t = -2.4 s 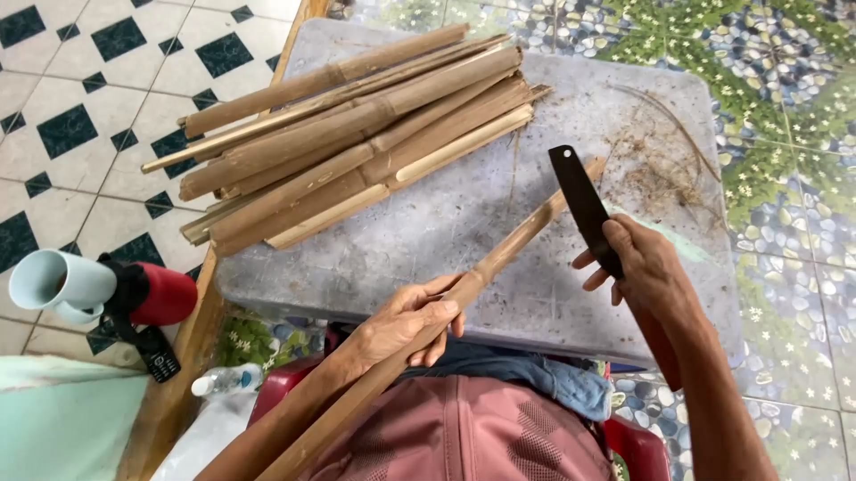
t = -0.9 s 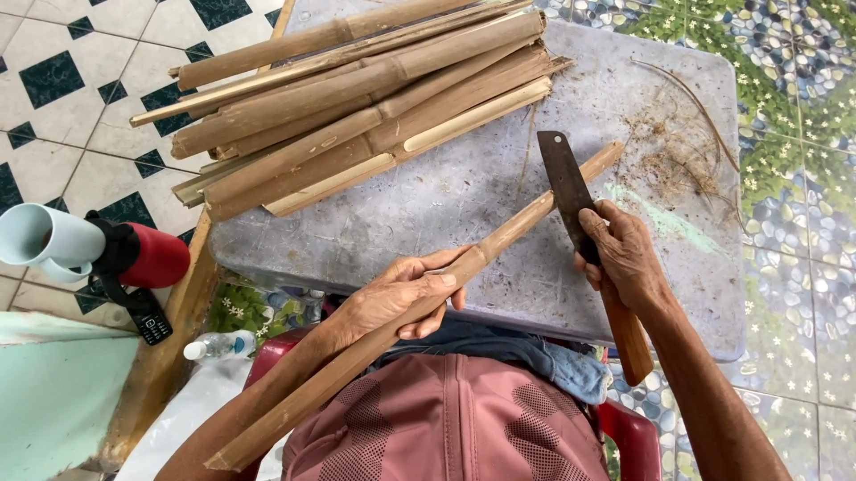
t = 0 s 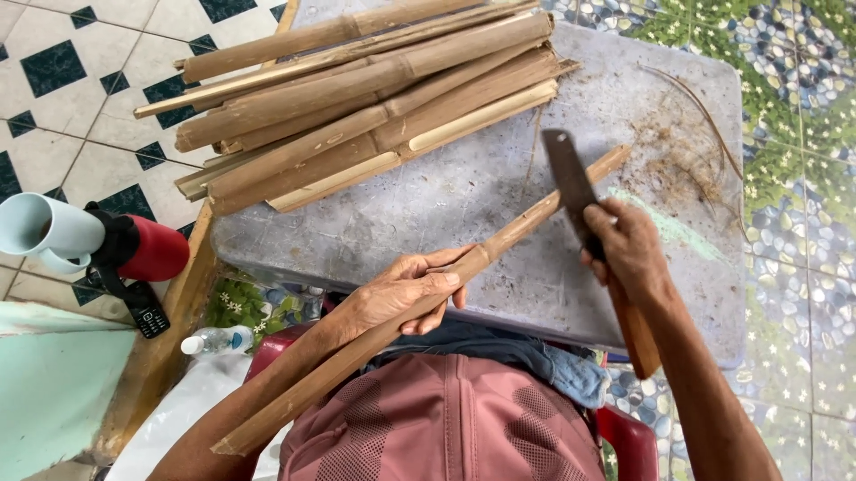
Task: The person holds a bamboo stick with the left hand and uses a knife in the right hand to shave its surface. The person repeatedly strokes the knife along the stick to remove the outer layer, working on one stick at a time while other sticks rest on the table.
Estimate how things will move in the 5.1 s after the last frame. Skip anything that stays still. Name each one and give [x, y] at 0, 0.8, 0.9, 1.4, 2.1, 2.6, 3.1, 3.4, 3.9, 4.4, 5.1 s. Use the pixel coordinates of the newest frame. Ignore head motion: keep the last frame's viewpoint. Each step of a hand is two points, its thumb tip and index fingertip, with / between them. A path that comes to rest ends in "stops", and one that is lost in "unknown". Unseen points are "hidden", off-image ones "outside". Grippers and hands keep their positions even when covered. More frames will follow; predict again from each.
knife with dark blade and wooden handle: [598, 249] [569, 276] [572, 280] [584, 277] [598, 245] [589, 247] [588, 254] [600, 250] [576, 252] [557, 248] [565, 247]
right hand: [592, 211]/[584, 218] [557, 238]/[549, 248] [559, 239]/[553, 246] [573, 238]/[576, 257] [580, 210]/[586, 220] [572, 209]/[585, 225] [562, 220]/[572, 230] [579, 234]/[588, 226] [574, 252]/[565, 241] [560, 252]/[550, 251] [565, 254]/[554, 250]

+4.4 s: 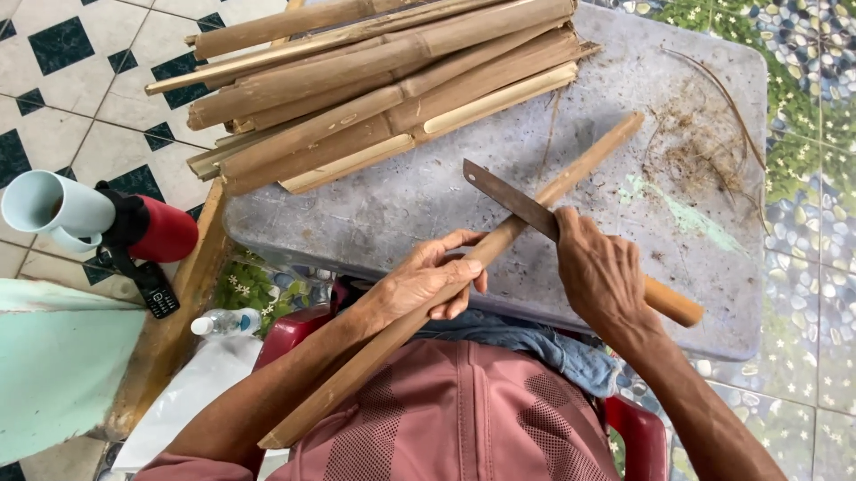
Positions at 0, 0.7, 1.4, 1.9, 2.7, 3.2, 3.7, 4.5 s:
knife with dark blade and wooden handle: [572, 237] [581, 235] [593, 221] [608, 209] [652, 181] [651, 183] [659, 185] [649, 190]
right hand: [575, 241]/[565, 239] [580, 243]/[569, 238] [586, 218]/[579, 228] [595, 207]/[591, 218] [638, 174]/[637, 183] [630, 186]/[638, 186] [641, 164]/[642, 187] [632, 182]/[633, 186]

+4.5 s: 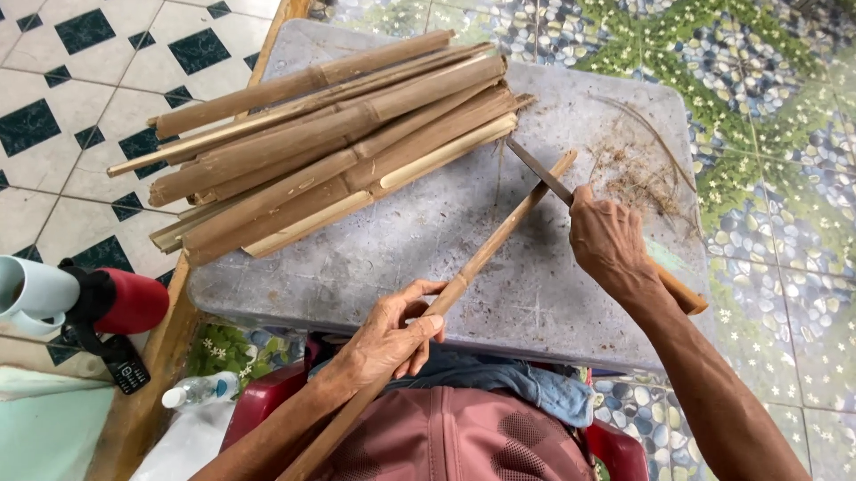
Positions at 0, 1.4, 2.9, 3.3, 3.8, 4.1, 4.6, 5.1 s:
knife with dark blade and wooden handle: [595, 222] [599, 219] [582, 231] [603, 219] [604, 223] [610, 212] [605, 215] [607, 231]
right hand: [579, 215]/[580, 220] [570, 203]/[579, 190] [551, 224]/[553, 203] [579, 199]/[582, 190] [582, 202]/[584, 192] [582, 190]/[585, 177] [574, 192]/[578, 183] [579, 215]/[584, 196]

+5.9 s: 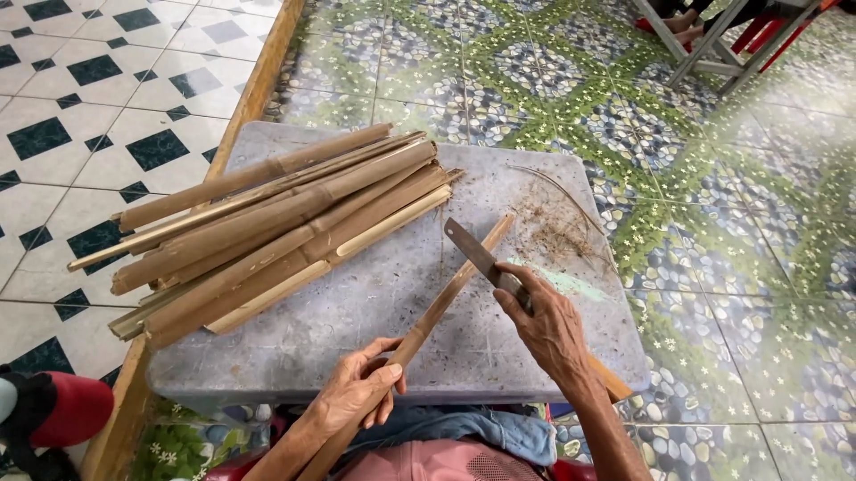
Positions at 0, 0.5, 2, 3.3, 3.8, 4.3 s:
knife with dark blade and wooden handle: [523, 298] [516, 320] [509, 322] [507, 323] stops
right hand: [498, 293]/[498, 266] [491, 313]/[489, 289] [484, 317]/[486, 290] [482, 318]/[484, 289] [481, 325]/[484, 296] [475, 324]/[471, 291]

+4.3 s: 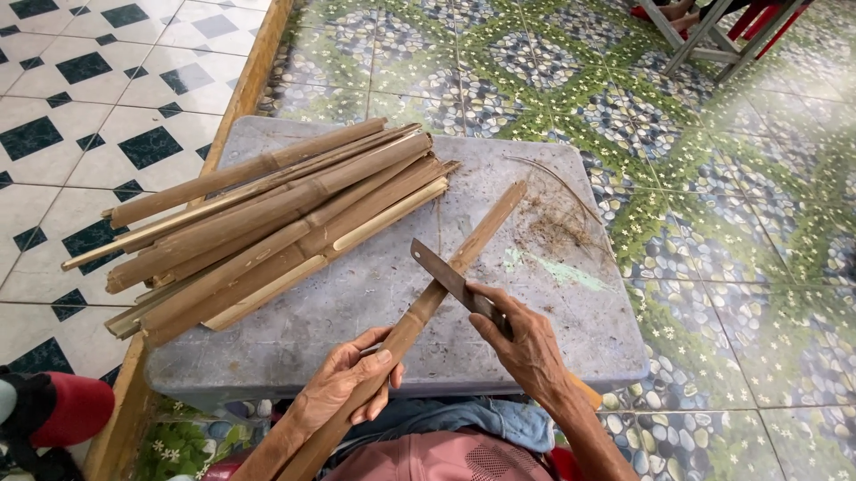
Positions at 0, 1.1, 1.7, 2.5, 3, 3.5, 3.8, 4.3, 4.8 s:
knife with dark blade and wooden handle: [500, 319] [535, 275] [545, 252] [533, 277] [555, 242] [609, 240] [561, 299] [552, 303] [550, 306]
right hand: [473, 316]/[469, 284] [525, 273]/[525, 251] [532, 249]/[536, 220] [518, 279]/[518, 249] [547, 235]/[547, 220] [602, 226]/[607, 209] [548, 294]/[553, 270] [534, 299]/[537, 272] [530, 303]/[537, 270]

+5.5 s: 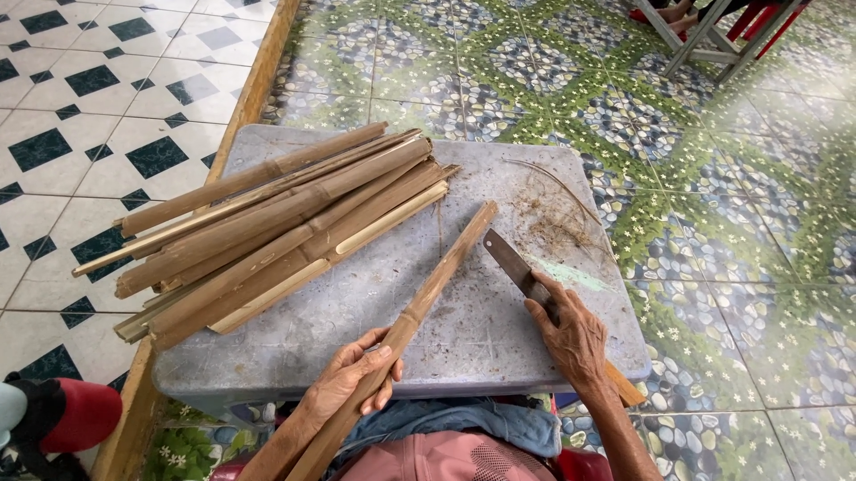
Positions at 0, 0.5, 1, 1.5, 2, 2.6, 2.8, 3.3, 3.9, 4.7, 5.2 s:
split bamboo stick: [384, 354] [384, 352] [384, 351] [384, 351] [385, 350] [395, 354] [392, 356] [393, 357] [392, 361] [400, 362] [402, 363]
knife with dark blade and wooden handle: [551, 306] [554, 305] [552, 305] [550, 305] [550, 305] [554, 296] [511, 310] [517, 304] [530, 281] [578, 255] [595, 242]
left hand: [388, 349]/[404, 334] [389, 349]/[404, 333] [388, 348]/[404, 332] [388, 349]/[405, 333] [389, 349]/[406, 335] [392, 359]/[411, 337] [392, 359]/[413, 332] [397, 363]/[414, 337] [401, 367]/[413, 336] [405, 369]/[424, 348] [407, 371]/[426, 358]
right hand: [530, 303]/[536, 271] [532, 302]/[538, 270] [531, 302]/[537, 270] [530, 303]/[537, 271] [530, 302]/[537, 271] [541, 294]/[548, 263] [493, 318]/[495, 284] [501, 308]/[500, 280] [515, 287]/[518, 257] [565, 256]/[570, 230] [583, 241]/[590, 219]

